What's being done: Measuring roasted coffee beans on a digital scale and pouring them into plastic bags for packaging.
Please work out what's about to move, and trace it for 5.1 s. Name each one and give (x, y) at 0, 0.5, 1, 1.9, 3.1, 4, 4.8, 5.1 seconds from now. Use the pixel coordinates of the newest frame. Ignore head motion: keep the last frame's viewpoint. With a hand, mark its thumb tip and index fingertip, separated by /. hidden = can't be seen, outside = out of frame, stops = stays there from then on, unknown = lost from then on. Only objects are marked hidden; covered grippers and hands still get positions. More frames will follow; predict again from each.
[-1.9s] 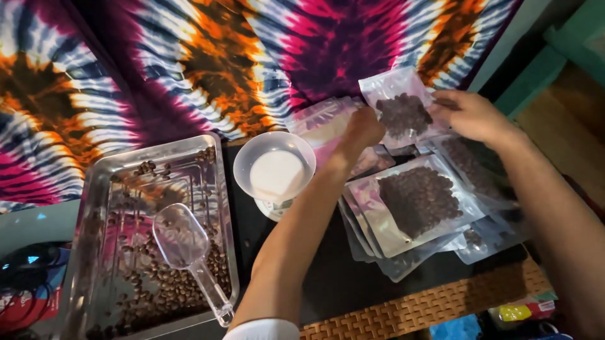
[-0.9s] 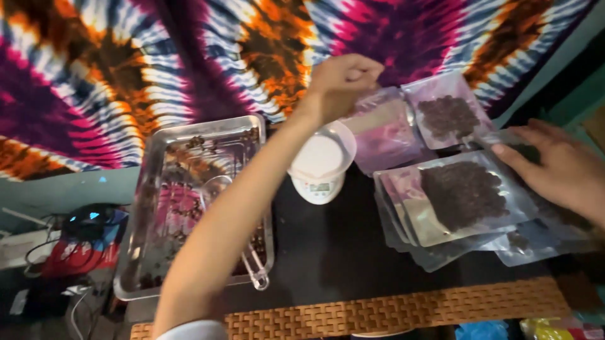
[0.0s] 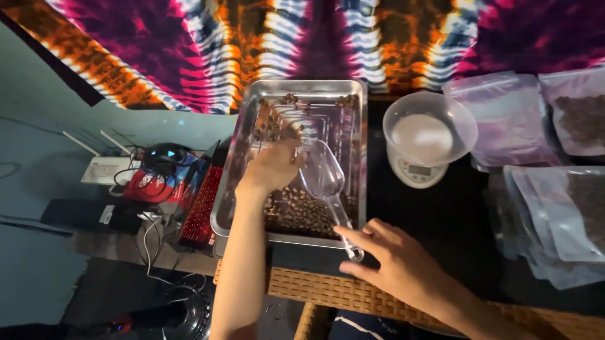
clear plastic scoop: (328, 186) (351, 158) (346, 93) (341, 160) (355, 141) (307, 148) (294, 192) (315, 164)
roasted coffee beans: (304, 210) (304, 210) (304, 210) (306, 210) (312, 210) (305, 204) (293, 222) (302, 213)
left hand: (303, 154)/(303, 143) (309, 157)/(311, 152) (250, 139)/(237, 123) (231, 164)/(239, 129) (238, 165)/(242, 156) (236, 162)/(240, 154) (240, 154)/(243, 158) (235, 157)/(243, 158)
right hand: (344, 269)/(336, 227) (386, 168)/(387, 158) (348, 112)/(331, 91) (355, 164)/(342, 137) (370, 150)/(360, 116) (296, 139)/(287, 116) (321, 217)/(285, 201) (340, 188)/(313, 163)

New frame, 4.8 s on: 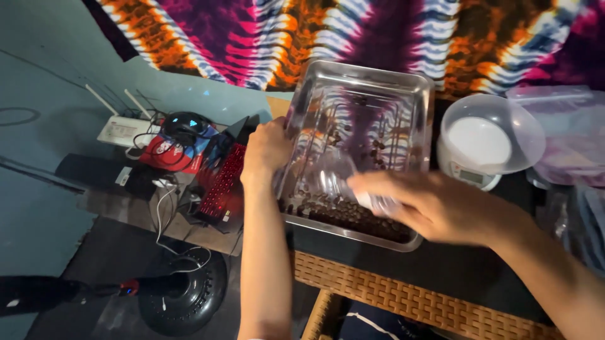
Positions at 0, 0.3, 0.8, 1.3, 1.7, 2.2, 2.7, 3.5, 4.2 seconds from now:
clear plastic scoop: (345, 181) (378, 155) (355, 177) (387, 84) (378, 153) (400, 156) (437, 195) (409, 223) (449, 211)
roasted coffee beans: (342, 212) (358, 204) (351, 210) (362, 201) (360, 202) (362, 202) (359, 207) (369, 211) (412, 198)
left hand: (289, 133)/(289, 138) (283, 136)/(289, 138) (279, 138)/(288, 138) (282, 138)/(283, 132) (277, 137)/(284, 133) (284, 139)/(290, 106) (319, 195)/(313, 171) (360, 213)/(366, 202) (354, 222)/(358, 171)
right hand: (385, 211)/(355, 189) (414, 184)/(400, 154) (396, 206)/(361, 180) (391, 104)/(384, 78) (401, 175)/(386, 152) (420, 172)/(415, 141) (452, 194)/(447, 182) (456, 250)/(468, 236) (526, 257)/(516, 243)

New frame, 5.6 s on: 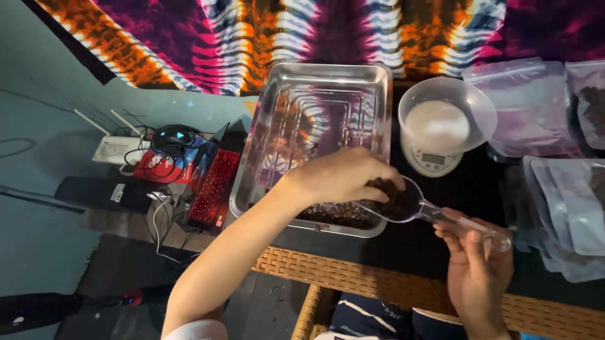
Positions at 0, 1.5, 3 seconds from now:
left hand: (387, 201)/(404, 188) (330, 205)/(340, 189) (384, 190)/(395, 182)
right hand: (472, 231)/(464, 221) (491, 238)/(487, 226) (485, 242)/(485, 229)

